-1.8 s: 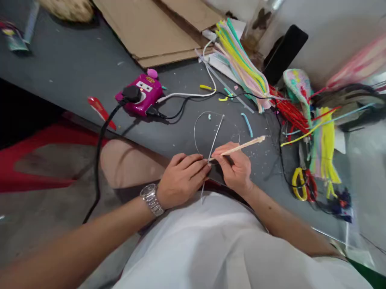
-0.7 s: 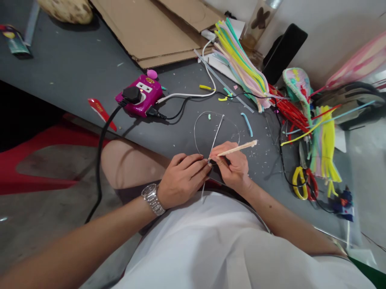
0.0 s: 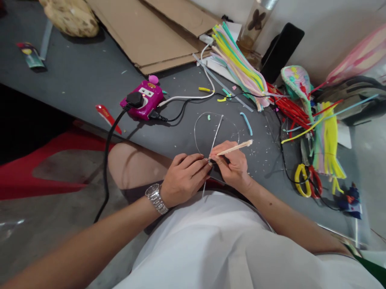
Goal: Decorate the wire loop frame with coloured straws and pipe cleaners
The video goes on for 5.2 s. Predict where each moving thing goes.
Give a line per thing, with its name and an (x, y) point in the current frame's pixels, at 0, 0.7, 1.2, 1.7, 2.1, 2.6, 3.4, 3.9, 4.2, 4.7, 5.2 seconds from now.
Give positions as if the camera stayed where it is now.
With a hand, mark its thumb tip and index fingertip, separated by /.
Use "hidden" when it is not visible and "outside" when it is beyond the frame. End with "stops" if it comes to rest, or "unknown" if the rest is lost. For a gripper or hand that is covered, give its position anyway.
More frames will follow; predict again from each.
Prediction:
wooden stick: (232, 149) (215, 152) (217, 153) (224, 151) (232, 149) (228, 152) (233, 147) (232, 144) (234, 147) stops

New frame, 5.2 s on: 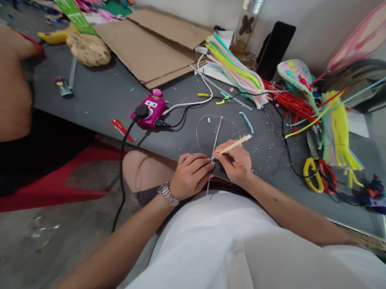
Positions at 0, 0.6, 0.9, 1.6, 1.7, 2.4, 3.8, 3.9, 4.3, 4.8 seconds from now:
wire loop frame with central stem: (217, 138) (217, 139) (217, 139) (217, 140) (217, 140) (217, 140) (217, 144) (221, 144) (212, 128) (211, 125)
wooden stick: (233, 146) (227, 150) (232, 145) (232, 139) (233, 140) (283, 156) (294, 168) stops
left hand: (211, 173)/(217, 166) (210, 173)/(216, 166) (210, 173)/(216, 166) (210, 173)/(215, 166) (211, 173)/(215, 166) (210, 174)/(216, 168) (216, 177)/(209, 166) (218, 179)/(212, 170) (214, 173)/(208, 165) (217, 176)/(207, 165)
right hand: (217, 154)/(216, 158) (214, 157)/(214, 162) (215, 154)/(216, 160) (218, 148)/(216, 154) (217, 149)/(216, 154) (263, 149)/(257, 144) (216, 163)/(221, 166) (218, 160)/(222, 164) (329, 130)/(326, 142) (314, 137)/(311, 141)

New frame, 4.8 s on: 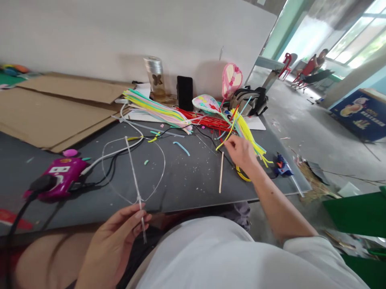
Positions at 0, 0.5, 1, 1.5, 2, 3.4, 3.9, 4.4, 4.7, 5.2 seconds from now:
wire loop frame with central stem: (133, 169) (127, 168) (128, 170) (132, 168) (150, 166) (158, 168) (175, 167) (179, 165) (178, 166) (177, 167)
short light blue pipe cleaner: (182, 148) (182, 148) (187, 147) (190, 165) (220, 155) (199, 180) (196, 182) (193, 191) (192, 194) (190, 198)
left hand: (151, 215)/(143, 207) (143, 211)/(140, 207) (150, 212)/(145, 207) (153, 207)/(149, 208) (163, 205)/(159, 207) (174, 201)/(167, 203) (180, 203)/(173, 206) (185, 203)/(179, 204) (186, 202)/(181, 205) (189, 204)/(183, 205)
right hand: (227, 143)/(227, 147) (183, 145)/(182, 145) (191, 150)/(191, 150) (189, 162)/(197, 160) (220, 152)/(226, 153) (200, 176)/(204, 177) (199, 177)/(203, 177) (196, 190)/(203, 189) (195, 195)/(202, 194) (194, 199)/(200, 199)

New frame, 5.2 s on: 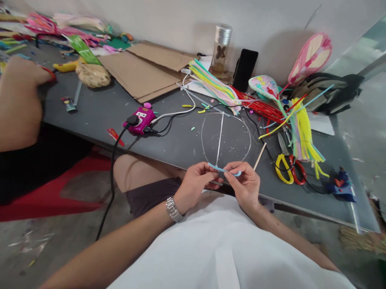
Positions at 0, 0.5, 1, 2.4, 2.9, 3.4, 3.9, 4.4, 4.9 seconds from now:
wire loop frame with central stem: (220, 140) (221, 140) (224, 142) (227, 141) (228, 142) (222, 140) (225, 142) stops
short light blue pipe cleaner: (224, 170) (223, 171) (224, 172) (222, 171) (222, 170) (224, 169) (244, 176) (225, 174) (226, 174)
left hand: (221, 175)/(215, 173) (223, 175)/(217, 175) (221, 168)/(216, 176) (221, 170)/(217, 176) (223, 173)/(222, 173) (221, 172)/(218, 174) (223, 173)/(219, 171) (221, 175)/(214, 165) (221, 174)/(217, 165)
right hand: (227, 173)/(232, 175) (226, 174)/(231, 177) (227, 175)/(231, 178) (229, 173)/(226, 172) (229, 173)/(226, 171) (230, 172)/(229, 172) (251, 186)/(249, 185) (232, 178)/(228, 181) (230, 177)/(226, 179)

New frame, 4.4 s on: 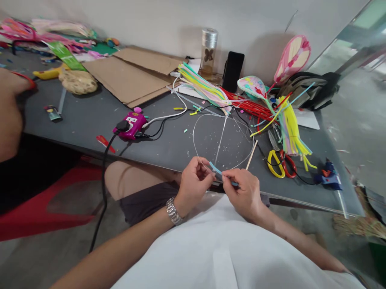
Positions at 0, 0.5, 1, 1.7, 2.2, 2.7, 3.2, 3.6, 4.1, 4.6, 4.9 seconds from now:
wire loop frame with central stem: (220, 142) (221, 142) (220, 140) (214, 140) (214, 140) (214, 141) (214, 140) (214, 140) (212, 140) stops
short light blue pipe cleaner: (220, 173) (220, 173) (219, 173) (213, 170) (211, 169) (211, 170) (211, 170) (211, 170) (212, 171) stops
right hand: (226, 176)/(223, 179) (224, 175)/(220, 178) (221, 175)/(218, 173) (218, 177)/(214, 177) (217, 178)/(212, 178) (218, 178)/(212, 177) (218, 178)/(212, 179) (220, 179)/(213, 176) (217, 178)/(215, 183) (219, 178)/(215, 180) (218, 176)/(216, 178)

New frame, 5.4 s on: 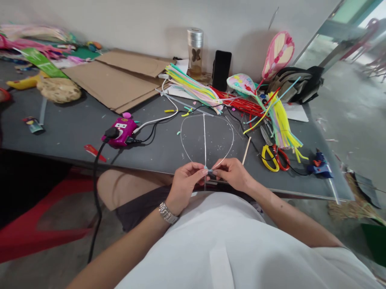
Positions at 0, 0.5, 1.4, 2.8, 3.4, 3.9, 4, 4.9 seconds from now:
short light blue pipe cleaner: (209, 172) (208, 164) (204, 163) (209, 161) (211, 159) (210, 157) (210, 157) (210, 165)
right hand: (212, 172)/(212, 174) (210, 159)/(212, 159) (200, 159)/(204, 157) (205, 162)/(207, 159) (213, 154)/(214, 153) (223, 155)/(214, 150) (220, 153)/(214, 150) (210, 165)/(210, 169)

